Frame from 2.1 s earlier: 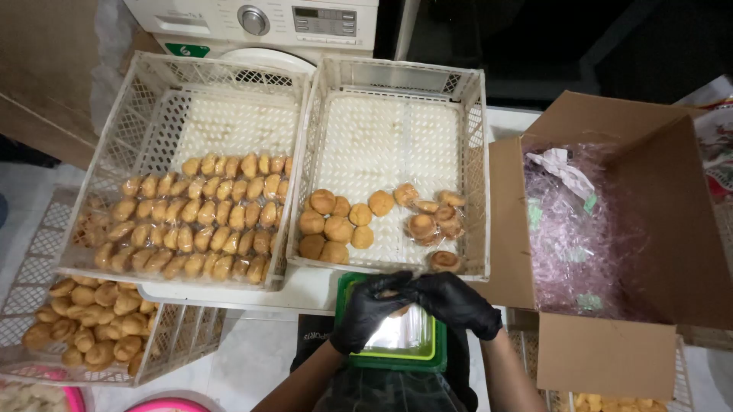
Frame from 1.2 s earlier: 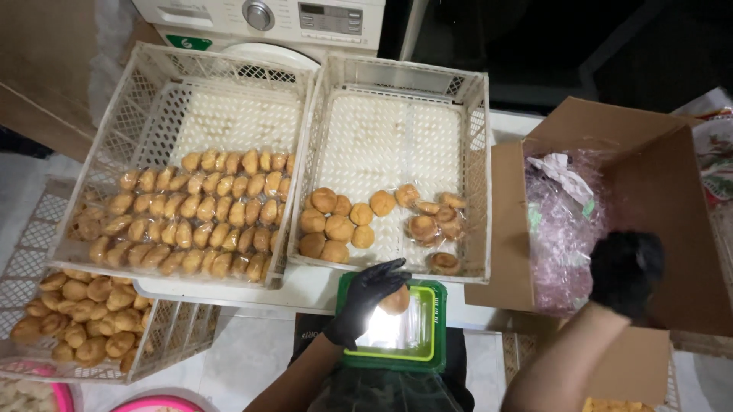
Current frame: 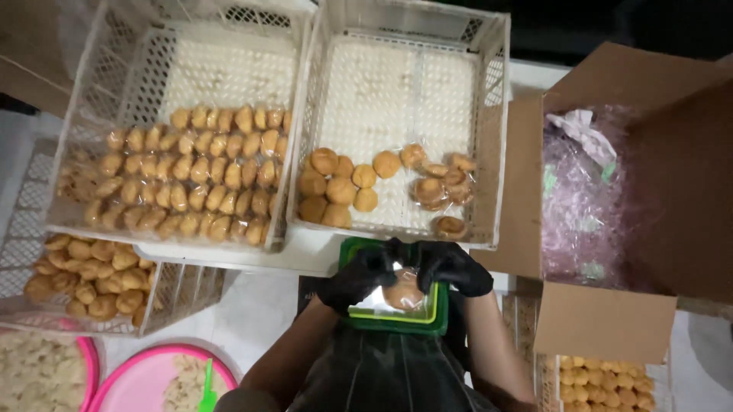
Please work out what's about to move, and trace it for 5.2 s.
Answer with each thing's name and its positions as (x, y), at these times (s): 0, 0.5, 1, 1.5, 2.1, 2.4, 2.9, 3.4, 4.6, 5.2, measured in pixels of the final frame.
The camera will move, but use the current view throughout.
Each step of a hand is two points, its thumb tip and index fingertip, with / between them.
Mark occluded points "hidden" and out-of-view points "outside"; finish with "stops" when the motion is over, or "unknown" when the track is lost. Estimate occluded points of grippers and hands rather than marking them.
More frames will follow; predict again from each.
round golden cookie: (403, 291) (449, 165) stops
round golden cookie: (386, 164) (386, 164) (380, 165) (406, 195) (405, 244) (401, 250) (404, 262) (396, 269) (403, 265) (400, 251)
small clear plastic bag: (403, 286) (449, 165) stops
small clear plastic bag: hidden hidden hidden (395, 271) (389, 254) (387, 261) (395, 268) (396, 271) (406, 261) (403, 245)
left hand: (395, 267)/(393, 249) (403, 276)/(402, 269) (385, 278)/(402, 266) (395, 269)/(404, 262) (402, 257)/(394, 222) (403, 260)/(395, 235) (417, 271)/(410, 239) (414, 272)/(410, 245) (405, 254)/(404, 223) (391, 228)/(397, 215)
right hand: (429, 254)/(424, 246) (403, 192)/(406, 186) (375, 172)/(372, 151) (395, 208)/(387, 174) (399, 253)/(399, 222) (408, 256)/(399, 240) (414, 264)/(407, 251) (415, 266)/(409, 268) (629, 175)/(635, 175) (446, 223)/(434, 228)

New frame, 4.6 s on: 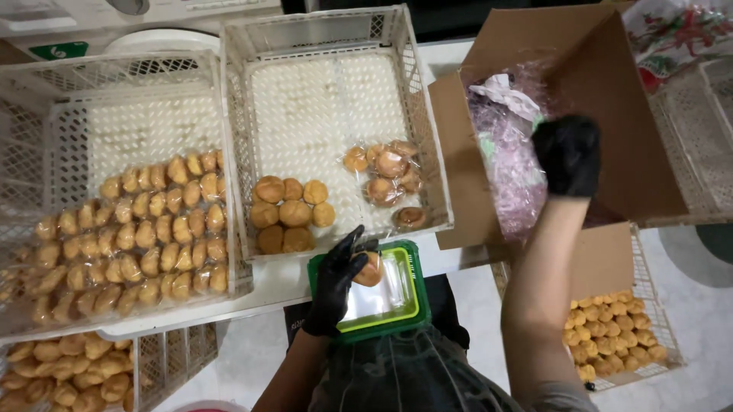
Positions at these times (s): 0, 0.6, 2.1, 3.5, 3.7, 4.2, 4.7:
round golden cookie: (366, 269) (361, 256) (416, 197) stops
round golden cookie: (323, 214) (323, 214) (319, 217) (372, 224) (378, 238) (362, 248) (364, 257)
small clear plastic bag: (368, 264) (362, 250) (416, 197) stops
left hand: (368, 257)/(359, 228) (346, 237)/(350, 222) (368, 286)/(378, 268) (353, 267)/(352, 267) (359, 263)/(345, 242) (365, 263)/(347, 238) (368, 268)/(361, 254)
right hand: (550, 123)/(555, 122) (398, 217)/(388, 224) (316, 226)/(321, 206) (375, 230)/(371, 202) (378, 238)/(385, 214) (379, 253)/(370, 233) (385, 261)/(375, 245)

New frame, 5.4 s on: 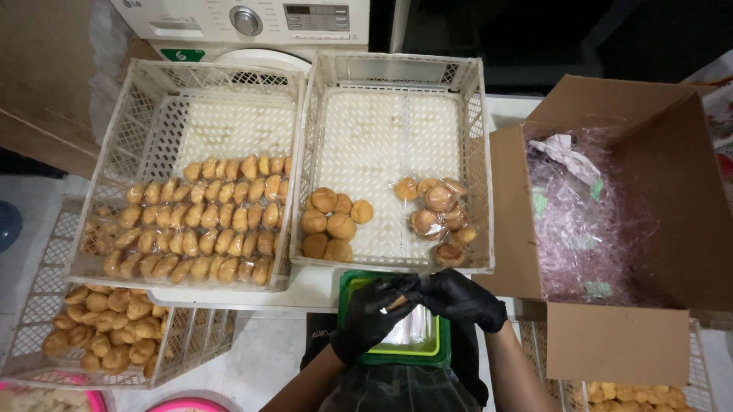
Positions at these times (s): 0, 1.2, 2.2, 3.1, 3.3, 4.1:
round golden cookie: (397, 302) (420, 308) (421, 302) (392, 263) (397, 275) (399, 289)
small clear plastic bag: (400, 298) (421, 299) (421, 294) (393, 258) (400, 269) (400, 286)
left hand: (416, 300)/(415, 281) (427, 295)/(426, 266) (427, 290)/(426, 262) (378, 242)/(388, 224) (389, 259)/(392, 235) (400, 280)/(393, 247)
right hand: (417, 296)/(408, 299) (438, 277)/(443, 265) (433, 265)/(441, 258) (492, 245)/(495, 231) (429, 269)/(430, 252) (422, 281)/(418, 278)

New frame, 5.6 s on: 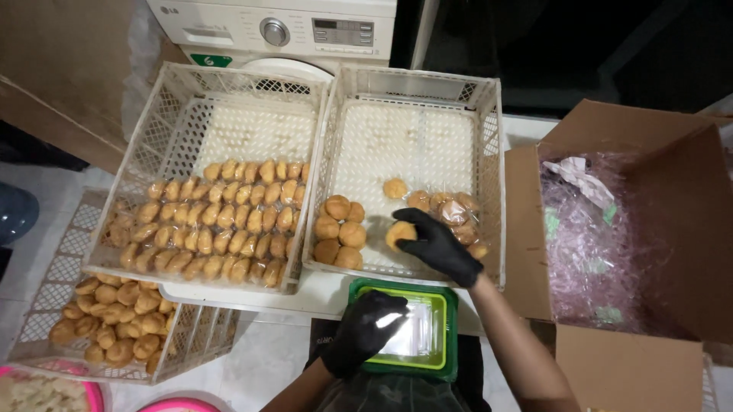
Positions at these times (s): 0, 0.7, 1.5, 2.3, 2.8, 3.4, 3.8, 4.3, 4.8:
round golden cookie: (401, 236) (412, 274) (423, 271) (419, 292) (419, 293) (409, 301) (425, 311) (422, 315) (414, 280)
small clear plastic bag: (391, 318) (394, 285) (400, 285) (407, 299) (409, 300) (411, 302) (423, 302) (423, 308) (416, 278)
left hand: (406, 311)/(406, 307) (408, 291)/(398, 263) (414, 300)/(407, 271) (425, 303)/(419, 275) (428, 301)/(423, 277) (432, 307)/(432, 285) (438, 295)/(438, 269) (425, 300)/(431, 292) (417, 253)/(423, 239)
right hand: (397, 242)/(394, 216) (420, 289)/(418, 262) (426, 283)/(432, 268) (428, 300)/(420, 284) (437, 298)/(425, 286) (430, 300)/(440, 305) (434, 279)/(440, 269) (465, 270)/(471, 264) (643, 165)/(624, 192)

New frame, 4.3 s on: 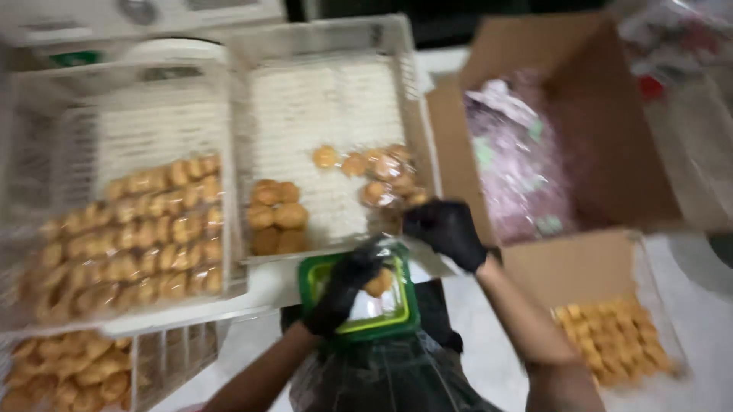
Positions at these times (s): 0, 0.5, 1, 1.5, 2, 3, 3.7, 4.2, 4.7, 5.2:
round golden cookie: (377, 280) (361, 249) (360, 241) (354, 251) (374, 269) (399, 166) stops
round golden cookie: (290, 215) (290, 215) (290, 215) (290, 215) (290, 215) (290, 215) (290, 215) (290, 221) (296, 200) (370, 213)
small clear plastic bag: (378, 274) (364, 246) (361, 233) (353, 245) (373, 266) (399, 166) stops
left hand: (376, 266)/(381, 256) (356, 222)/(361, 206) (349, 227)/(348, 214) (341, 228)/(341, 226) (364, 270)/(355, 243) (360, 296)/(353, 287) (361, 296)/(359, 287) (350, 282)/(343, 282) (325, 256)/(317, 250) (358, 241)/(350, 238)
right hand: (408, 226)/(412, 218) (551, 79)/(540, 110) (380, 234)/(378, 207) (369, 249)/(363, 219) (399, 256)/(391, 261) (404, 217)/(400, 212) (349, 217)/(344, 211) (287, 231)/(291, 205) (296, 210)/(291, 179) (375, 212)/(379, 193)

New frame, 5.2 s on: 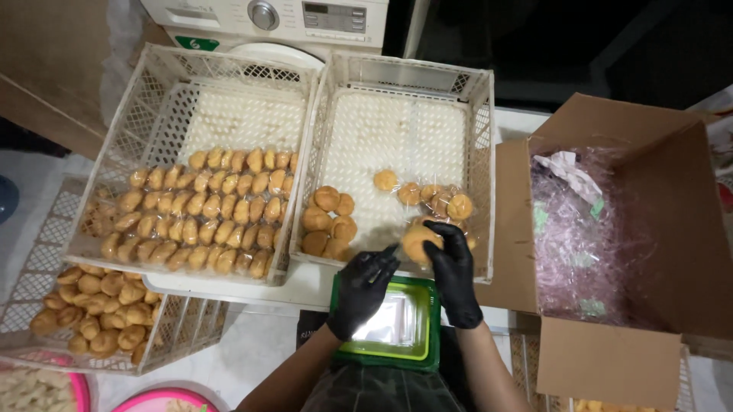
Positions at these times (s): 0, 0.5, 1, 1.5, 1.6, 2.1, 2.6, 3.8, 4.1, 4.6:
round golden cookie: (420, 243) (433, 254) (438, 258) (420, 268) (418, 268) (415, 265) (412, 270) (401, 276) (399, 281) (398, 291)
small clear plastic bag: hidden hidden (388, 258) (407, 258) (406, 260) (398, 272) (397, 277) (390, 283) (389, 286) (393, 291)
left hand: (402, 266)/(397, 261) (394, 310)/(402, 296) (380, 270)/(376, 265) (403, 278)/(410, 268) (407, 280)/(406, 272) (408, 283)/(399, 255) (408, 291)/(398, 261) (409, 287)/(400, 258) (403, 293)/(398, 262) (401, 289)/(399, 266)
right hand: (426, 243)/(435, 226) (445, 252)/(447, 238) (448, 255)/(455, 241) (427, 260)/(433, 251) (424, 264)/(429, 249) (418, 279)/(426, 257) (422, 275)/(423, 260) (406, 279)/(408, 270) (408, 286)/(405, 274) (414, 293)/(407, 287)

